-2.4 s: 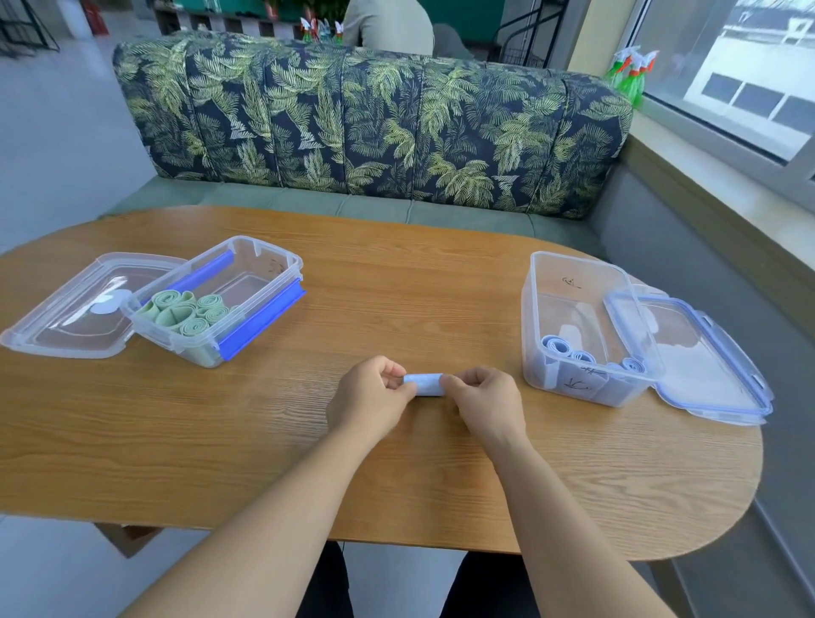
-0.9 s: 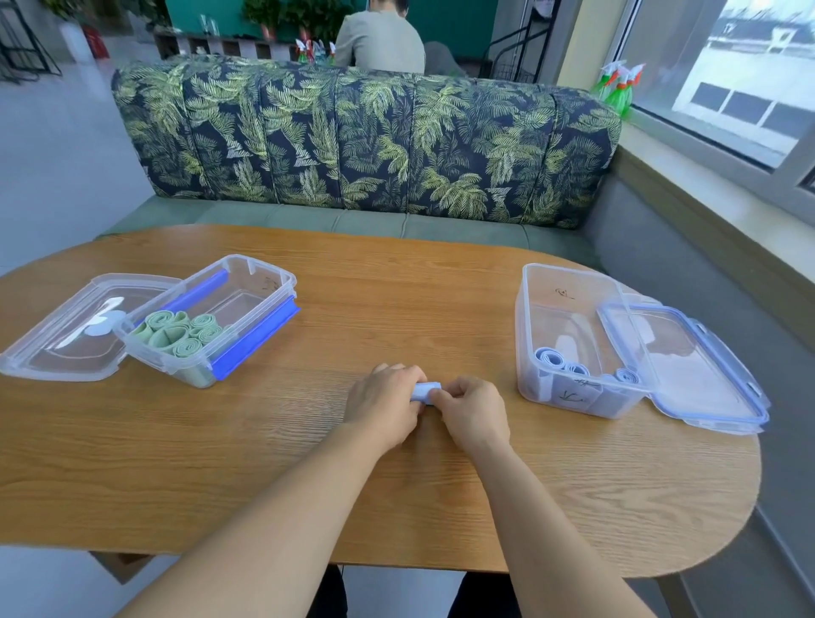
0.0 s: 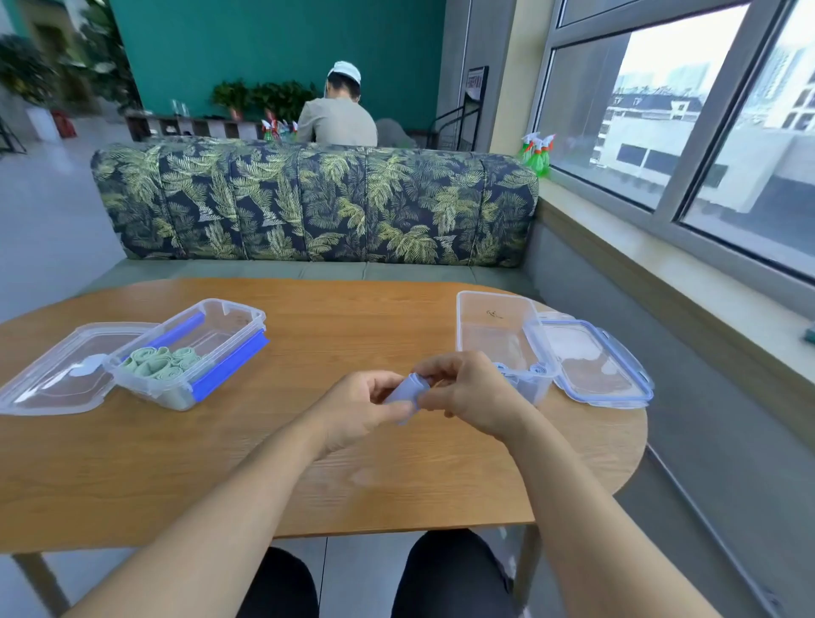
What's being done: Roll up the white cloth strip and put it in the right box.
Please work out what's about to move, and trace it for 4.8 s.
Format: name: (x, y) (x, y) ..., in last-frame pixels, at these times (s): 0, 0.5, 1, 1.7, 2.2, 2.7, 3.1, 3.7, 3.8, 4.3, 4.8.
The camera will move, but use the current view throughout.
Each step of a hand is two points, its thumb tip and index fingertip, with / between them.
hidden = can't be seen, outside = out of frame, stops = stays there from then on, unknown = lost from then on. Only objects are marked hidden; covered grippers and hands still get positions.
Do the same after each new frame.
white cloth roll: (406, 390) (423, 383) (425, 385) (424, 383) (428, 380) (434, 370) (428, 366) (432, 367) (432, 366) (446, 355) (498, 315)
left hand: (411, 408)/(421, 392) (433, 403)/(444, 381) (427, 393)/(437, 385) (434, 358)/(431, 376) (435, 363)/(429, 377) (443, 383)/(448, 362) (446, 377)/(446, 357) (443, 377)/(443, 364) (440, 375)/(442, 361) (454, 359)/(454, 347) (503, 318)/(506, 311)
right hand: (419, 403)/(410, 384) (434, 397)/(428, 377) (425, 388)/(424, 380) (431, 381)/(421, 372) (432, 380)/(426, 372) (441, 373)/(438, 369) (432, 363)/(436, 355) (427, 373)/(436, 368) (426, 371)/(439, 367) (447, 355)/(446, 349) (507, 315)/(496, 310)

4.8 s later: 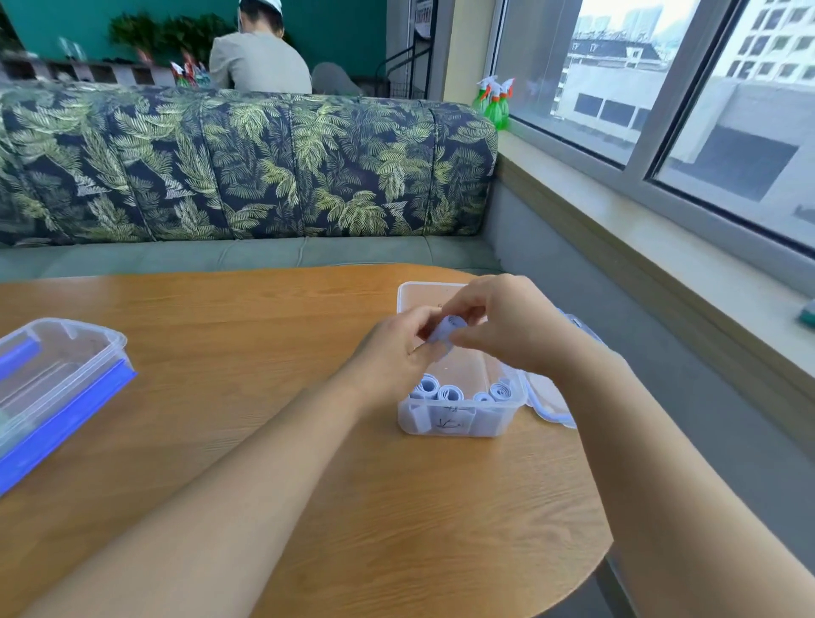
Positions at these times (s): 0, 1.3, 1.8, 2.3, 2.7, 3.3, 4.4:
white cloth roll: (444, 331) hidden hidden hidden (470, 386) stops
left hand: (450, 335)/(455, 322) (455, 368)/(451, 329) (455, 369)/(449, 329) (457, 363)/(460, 333) (457, 359)/(455, 334) (449, 362)/(451, 334) (443, 350)/(452, 330)
right hand: (456, 332)/(441, 325) (458, 371)/(476, 363) (449, 372)/(474, 370) (464, 367)/(474, 371) (468, 368)/(471, 369) (474, 370)/(473, 373) (475, 358)/(465, 363)

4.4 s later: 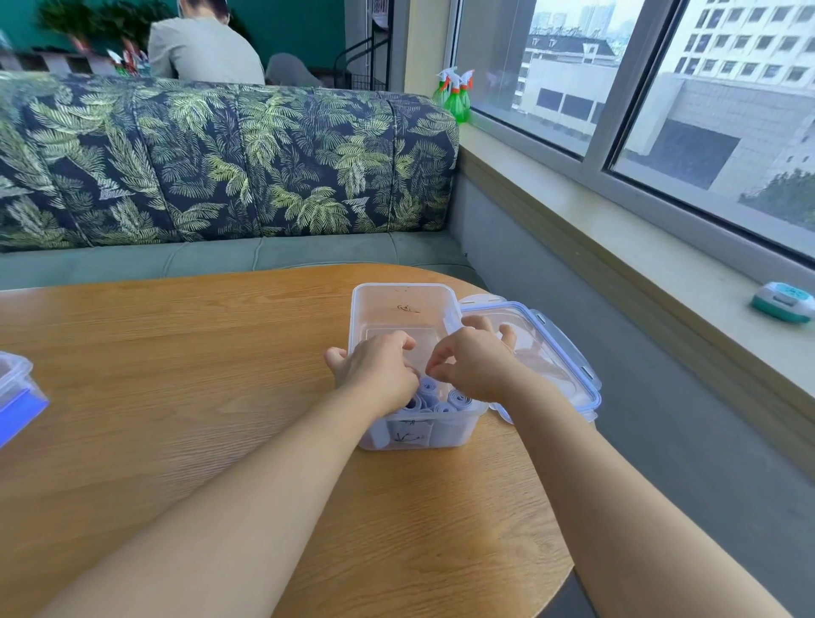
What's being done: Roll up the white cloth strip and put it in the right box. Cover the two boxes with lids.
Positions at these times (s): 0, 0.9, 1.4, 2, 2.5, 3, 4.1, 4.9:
clear lid with blue rim: (537, 354) (537, 354) (537, 354) (537, 354) (537, 354) (526, 361) (216, 292) (403, 327)
left hand: (400, 356)/(410, 334) (311, 340)/(318, 334) (239, 451)/(248, 457) (430, 446)/(435, 438) (477, 409)/(486, 401) (510, 383)/(518, 377) (227, 285)/(244, 302) (329, 338)/(330, 347)
right hand: (435, 363)/(425, 369) (432, 331)/(414, 319) (313, 449)/(311, 427) (543, 411)/(528, 428) (577, 392)/(572, 385) (584, 407)/(590, 412) (256, 390)/(225, 403) (493, 341)/(485, 360)

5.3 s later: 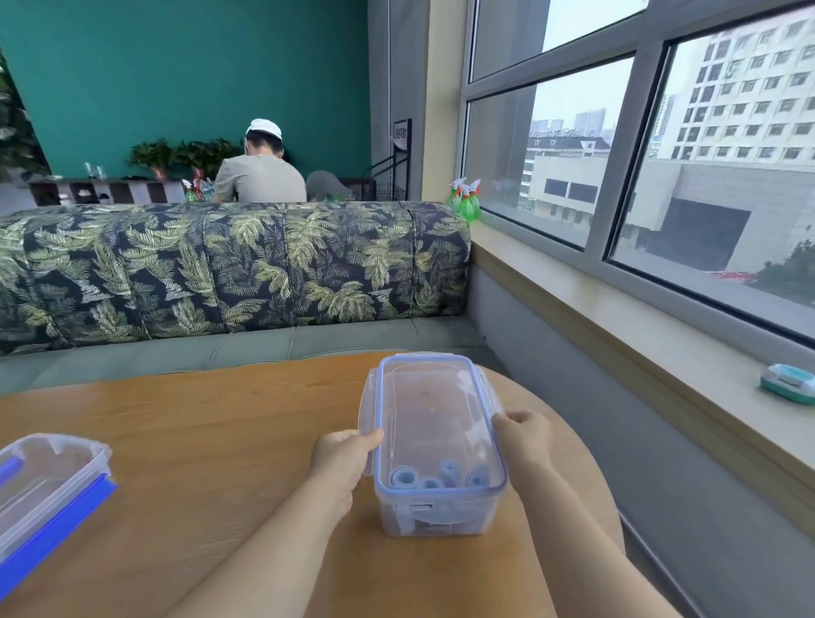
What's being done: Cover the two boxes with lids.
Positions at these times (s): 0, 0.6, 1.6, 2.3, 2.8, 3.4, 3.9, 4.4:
left hand: (381, 431)/(380, 435) (382, 436)/(379, 443) (383, 439)/(376, 449) (383, 440)/(377, 451) (418, 459)/(415, 420) (448, 494)/(430, 427) stops
right hand: (501, 424)/(500, 429) (496, 422)/(492, 428) (494, 423)/(486, 433) (486, 422)/(490, 447) (484, 416)/(488, 441) (489, 425)/(497, 449) (487, 417)/(495, 433) (473, 397)/(485, 408)

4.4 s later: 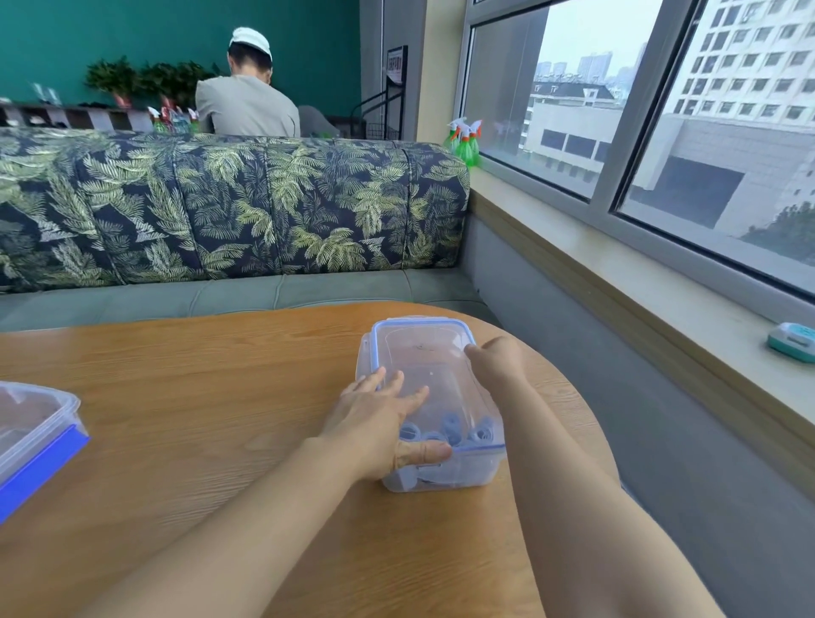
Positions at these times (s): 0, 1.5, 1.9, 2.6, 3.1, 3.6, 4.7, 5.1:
left hand: (451, 450)/(430, 382) (436, 438)/(427, 386) (434, 433)/(425, 381) (440, 467)/(429, 390) (442, 475)/(427, 389) (386, 388)/(396, 372) (387, 398)/(368, 413) (390, 399)/(372, 424)
right hand: (474, 350)/(488, 362) (413, 320)/(409, 326) (439, 373)/(436, 360) (474, 471)/(454, 387) (434, 401)/(456, 362) (427, 394)/(447, 357) stops

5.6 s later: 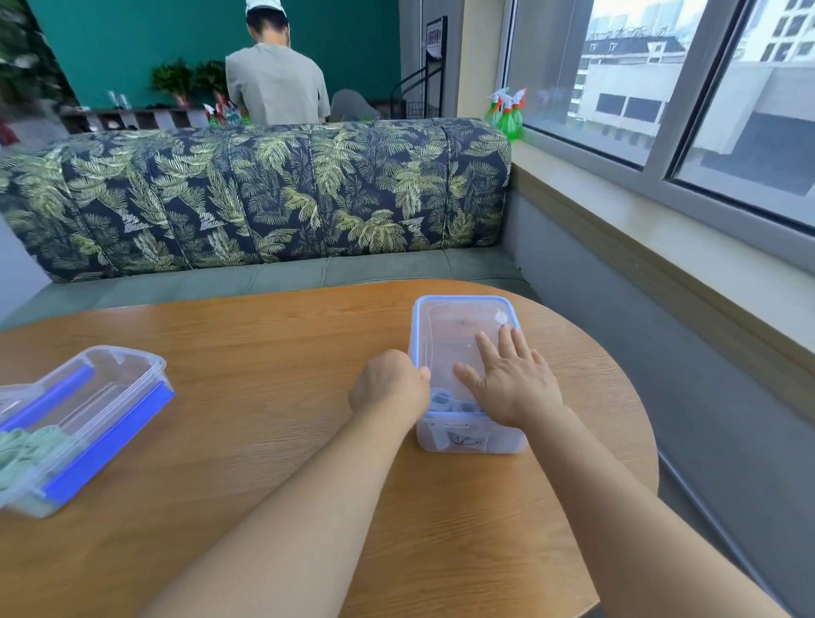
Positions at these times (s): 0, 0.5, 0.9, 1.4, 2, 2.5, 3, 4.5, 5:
clear lid with blue rim: (469, 353) (466, 353) (468, 352) (487, 340) stops
clear lid with label: (10, 395) (10, 395) (10, 395) (10, 395) (10, 395) (21, 438) outside (174, 380) (191, 387)
clear box with blue latches and green rolls: (78, 424) (78, 424) (78, 424) (78, 424) (78, 424) (78, 424) (69, 427) (107, 428) (123, 437)
left hand: (416, 362)/(404, 382) (422, 373)/(408, 379) (413, 376)/(396, 396) (280, 354)/(291, 369) outside outside outside outside outside
right hand: (459, 361)/(482, 329) (459, 360)/(481, 327) (459, 360)/(481, 327) (368, 337)/(396, 329) (127, 427)/(174, 389) (71, 404)/(81, 364) (37, 392)/(42, 350) (73, 412)/(96, 419) (126, 409)/(121, 428)

